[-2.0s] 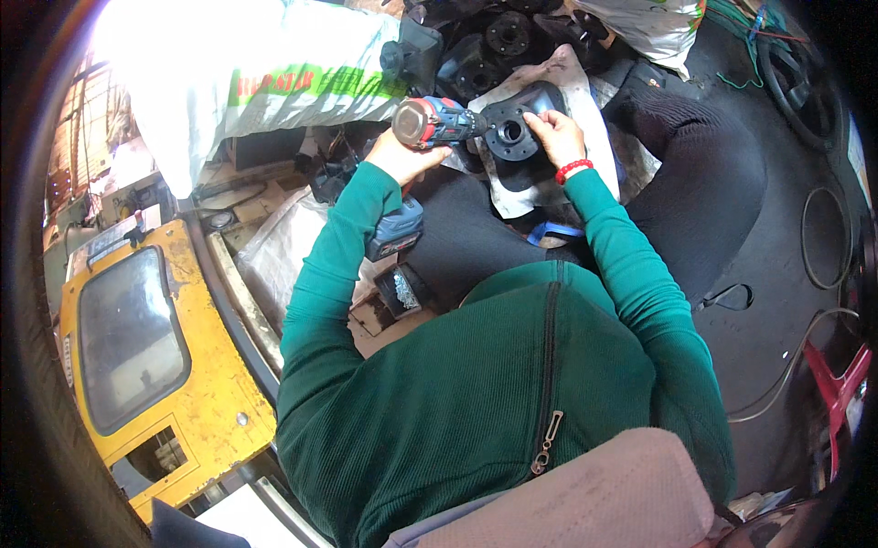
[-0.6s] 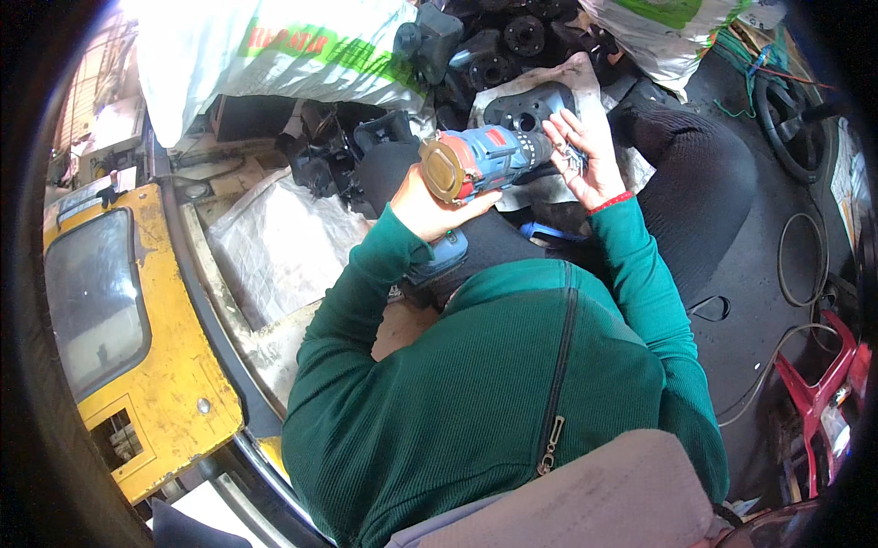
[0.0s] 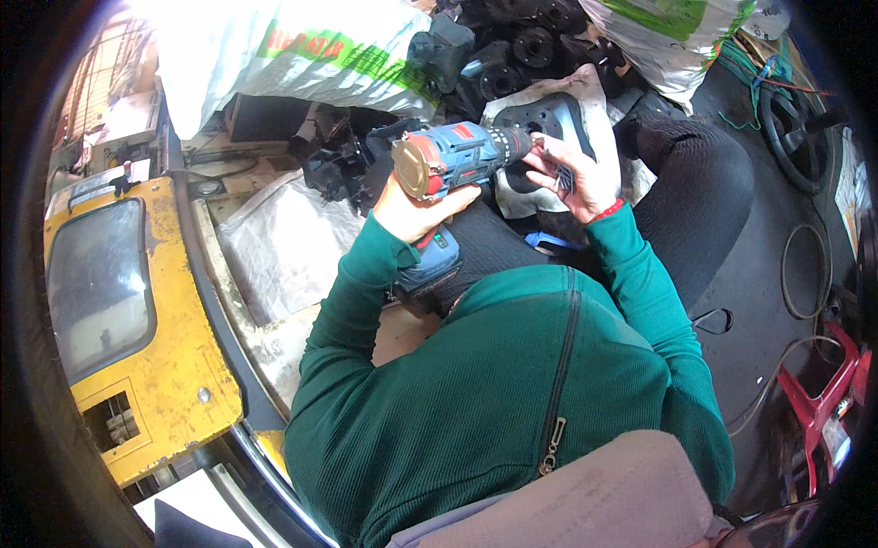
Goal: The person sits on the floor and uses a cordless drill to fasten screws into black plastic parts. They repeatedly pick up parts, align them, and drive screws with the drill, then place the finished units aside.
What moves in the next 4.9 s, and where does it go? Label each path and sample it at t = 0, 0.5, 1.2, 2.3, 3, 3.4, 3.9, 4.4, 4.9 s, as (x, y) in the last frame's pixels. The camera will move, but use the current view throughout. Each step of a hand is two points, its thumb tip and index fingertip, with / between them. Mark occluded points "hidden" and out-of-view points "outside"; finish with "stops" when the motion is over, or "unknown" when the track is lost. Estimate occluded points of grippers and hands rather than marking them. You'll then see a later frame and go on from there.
blue and red cordless drill: (447, 159) (447, 185) (457, 197) (479, 98) (488, 97) (500, 109) (501, 105) (481, 170) (480, 181)
handful of silver screws: (564, 178) (556, 182) (545, 183) hidden hidden hidden hidden (593, 165) (563, 163)
left hand: (472, 199)/(460, 164) (470, 220)/(455, 184) (469, 222)/(459, 184) (487, 132)/(485, 108) (497, 128)/(486, 119) (497, 135)/(492, 115) (503, 132)/(497, 115) (491, 212)/(484, 167) (493, 219)/(480, 168)
right hand: (556, 146)/(536, 138) (550, 148)/(540, 148) (544, 149)/(522, 143) (552, 123)/(555, 137) (552, 125)/(556, 140) (550, 129)/(557, 146) (552, 125)/(557, 142) (603, 128)/(583, 123) (576, 129)/(552, 129)

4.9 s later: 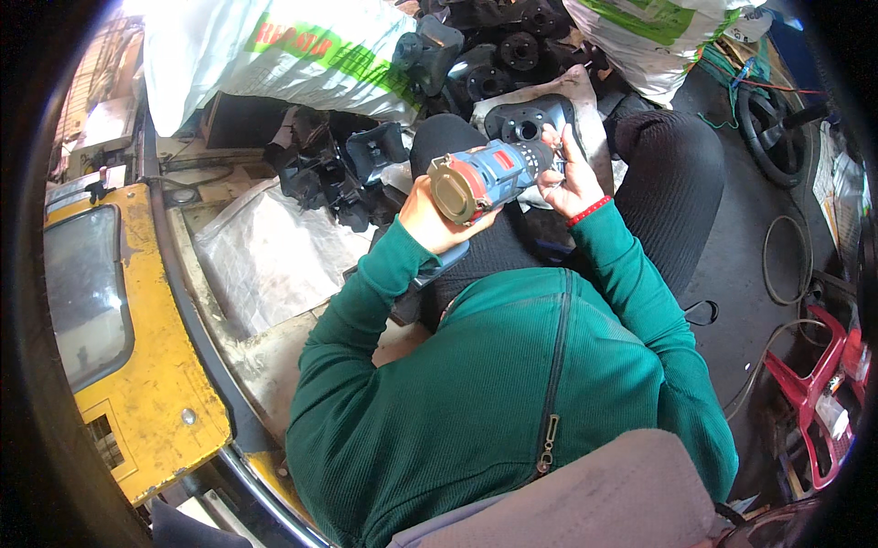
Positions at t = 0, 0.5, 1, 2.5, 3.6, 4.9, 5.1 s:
blue and red cordless drill: (481, 179) (489, 208) (467, 154) (479, 169) (439, 170) (466, 150) (463, 155)
handful of silver screws: (557, 163) (551, 172) hidden (583, 165) (546, 179) hidden hidden
left hand: (495, 218)/(481, 165) (498, 241)/(495, 164) (487, 182)/(475, 150) (503, 207)/(485, 174) (459, 208)/(448, 168) (472, 173)/(464, 146) (475, 169)/(466, 147)
right hand: (570, 129)/(545, 130) (559, 137)/(535, 143) (574, 156)/(557, 157) (591, 135)/(571, 123) (537, 145)/(524, 143) (552, 132)/(553, 152) (544, 132)/(548, 150)

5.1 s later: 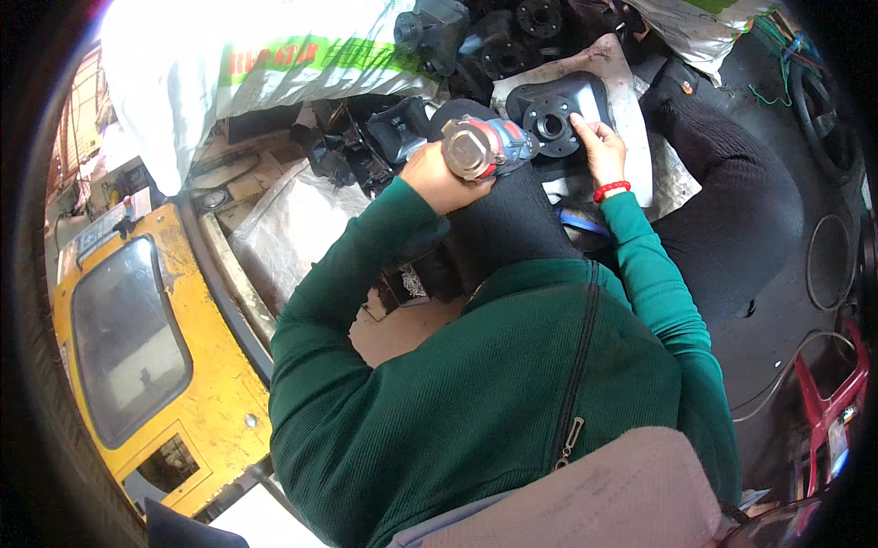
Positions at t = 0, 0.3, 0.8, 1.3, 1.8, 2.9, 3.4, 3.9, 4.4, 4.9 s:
blue and red cordless drill: (484, 149) (486, 166) (495, 156) (532, 246) (531, 244) (531, 244) (531, 244) (531, 244) (531, 244) (528, 254)
black plastic housing with round flange: (556, 122) (556, 126) (553, 119) (551, 25) hidden hidden hidden hidden hidden hidden
black plastic housing: hidden hidden hidden hidden hidden hidden (552, 150) (559, 148) (560, 145) (540, 166)
round black plastic flange: hidden hidden hidden hidden hidden hidden (619, 40) (569, 120) (570, 120) (557, 137)
handful of silver screws: hidden hidden hidden hidden hidden hidden hidden hidden (630, 151) (602, 177)
left hand: (491, 185)/(481, 156) (491, 195)/(484, 168) (492, 192)/(482, 170) (502, 285)/(509, 236) (215, 58)/(205, 57) (116, 116)/(118, 115) (580, 130)/(586, 103) (562, 119)/(551, 97) (556, 109)/(547, 85) (504, 288)/(508, 237)
right hand: (573, 119)/(579, 137) (568, 124)/(578, 139) (567, 115)/(577, 128) (589, 15)/(596, 33) unknown

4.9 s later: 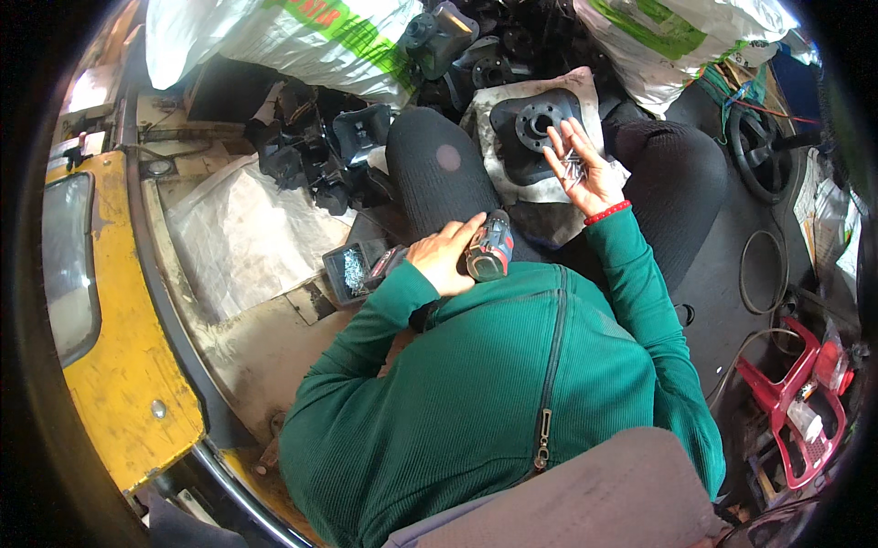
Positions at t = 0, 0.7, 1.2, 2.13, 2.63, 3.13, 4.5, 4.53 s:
blue and red cordless drill: (488, 248) (462, 191) (451, 181) (422, 185) (427, 181) (457, 120) (450, 103) (448, 105)
black plastic housing: (536, 134) (536, 134) (536, 134) (536, 134) (536, 134) (543, 124) (562, 132) (561, 134)
handful of silver screws: (573, 167) (548, 174) (544, 180) (548, 186) (564, 191) hidden hidden hidden
left hand: (470, 271)/(479, 219) (480, 228)/(462, 163) (472, 225)/(458, 185) (446, 230)/(430, 186) (452, 220)/(438, 183) (470, 151)/(457, 120) (470, 131)/(465, 104) (468, 134)/(462, 108)
right hand: (578, 139)/(571, 122) (552, 134)/(535, 131) (551, 133)/(514, 143) (537, 153)/(526, 143) (561, 154)/(543, 157) (559, 126)/(562, 146) (546, 123)/(545, 137) (546, 123)/(546, 137)

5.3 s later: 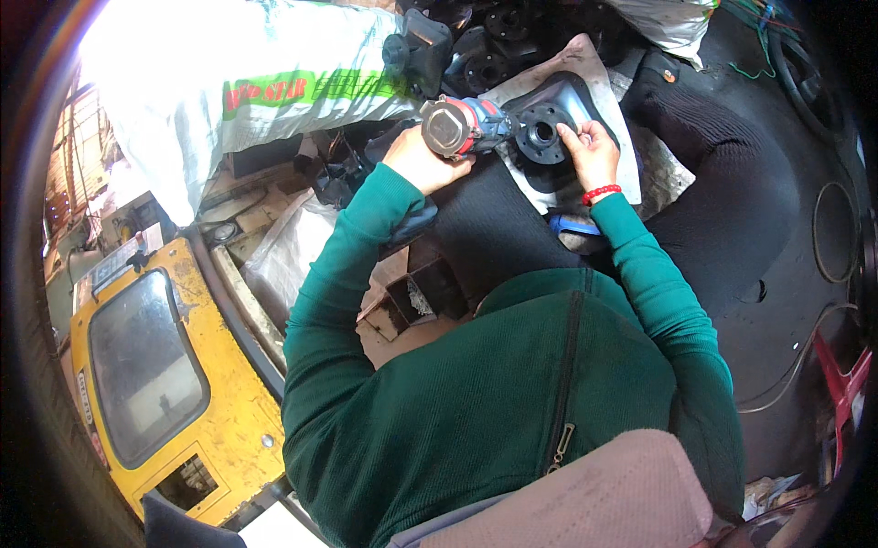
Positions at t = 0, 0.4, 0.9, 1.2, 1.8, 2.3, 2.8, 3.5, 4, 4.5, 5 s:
blue and red cordless drill: (462, 127) (475, 141) (460, 175) (493, 225) (487, 222) (508, 253) (487, 163) (512, 157) (523, 150) (503, 152) (503, 212)
handful of silver screws: hidden hidden (604, 161) (596, 189) (580, 191) (575, 204) hidden hidden hidden hidden (591, 152)
left hand: (470, 167)/(459, 133) (475, 172)/(466, 144) (481, 218)/(461, 171) (505, 267)/(496, 226) (500, 261)/(489, 221) (503, 276)/(500, 219) (493, 208)/(484, 172) (509, 194)/(493, 165) (525, 181)/(507, 154) (511, 201)/(496, 164) (508, 259)/(499, 217)
right hand: (559, 129)/(575, 138) (562, 136)/(578, 147) (597, 128)/(586, 129) (602, 152)/(581, 140) (581, 153)/(564, 150) (571, 158)/(551, 160) (575, 124)/(577, 133) (566, 122)/(576, 137) (567, 124)/(578, 145) (592, 107)/(582, 115) (601, 120)/(578, 113)

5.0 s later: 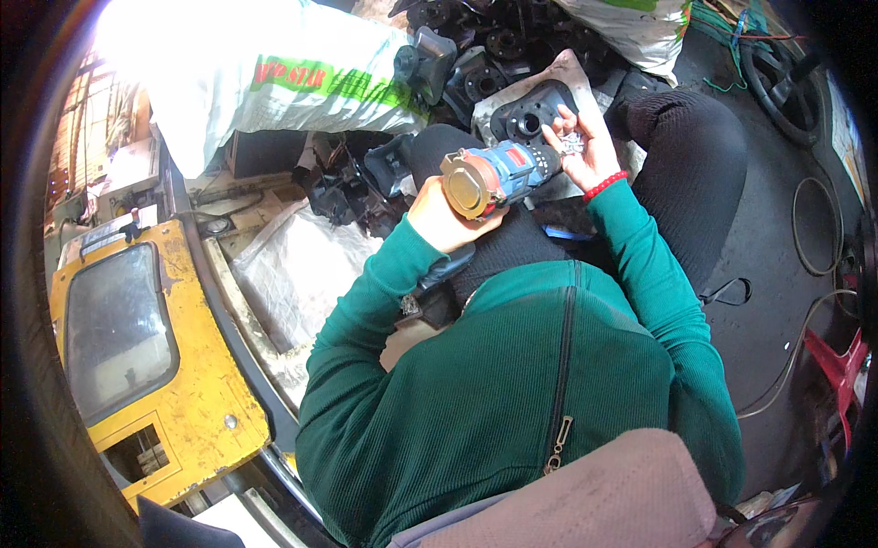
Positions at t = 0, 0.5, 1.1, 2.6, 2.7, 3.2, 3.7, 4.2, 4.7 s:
blue and red cordless drill: (492, 177) (447, 171) (431, 173) (454, 196) (451, 190) (471, 159) (477, 153) (477, 148) (483, 167)
handful of silver screws: (572, 144) (554, 157) (547, 156) (539, 179) (537, 187) hidden hidden hidden (566, 155)
left hand: (496, 220)/(489, 182) (466, 209)/(453, 169) (455, 209)/(442, 175) (468, 229)/(453, 182) (468, 221)/(451, 186) (476, 189)/(466, 169) (480, 182)/(472, 161) (485, 179)/(475, 156) (493, 209)/(486, 169)
right hand: (580, 116)/(560, 109) (545, 130)/(531, 124) (540, 135)/(523, 132) (528, 145)/(517, 153) (531, 151)/(516, 162) (559, 131)/(560, 139) (551, 134)/(556, 143) (554, 128)/(558, 135) (571, 125)/(556, 117)

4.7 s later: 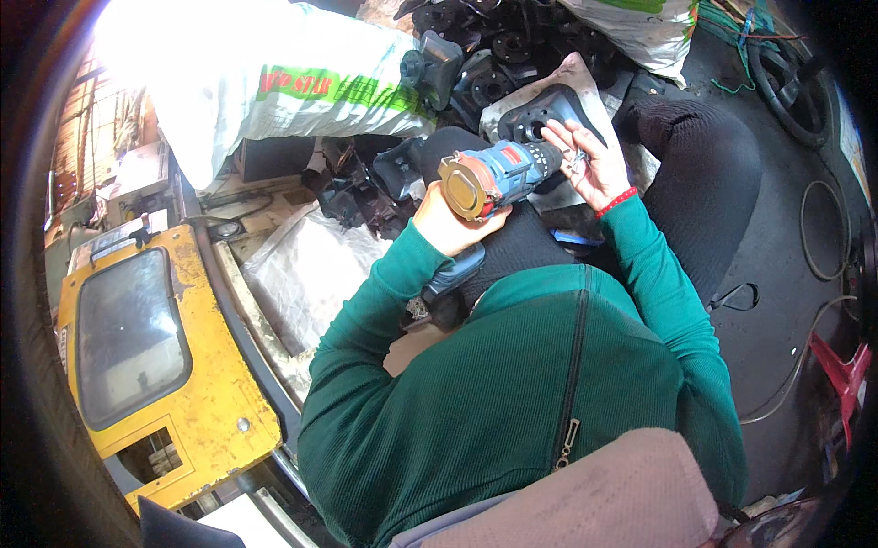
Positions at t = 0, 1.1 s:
blue and red cordless drill: (491, 178) (460, 176)
left hand: (501, 220)/(494, 180) (476, 212)/(464, 168)
right hand: (579, 133)/(564, 124) (559, 137)/(547, 131)

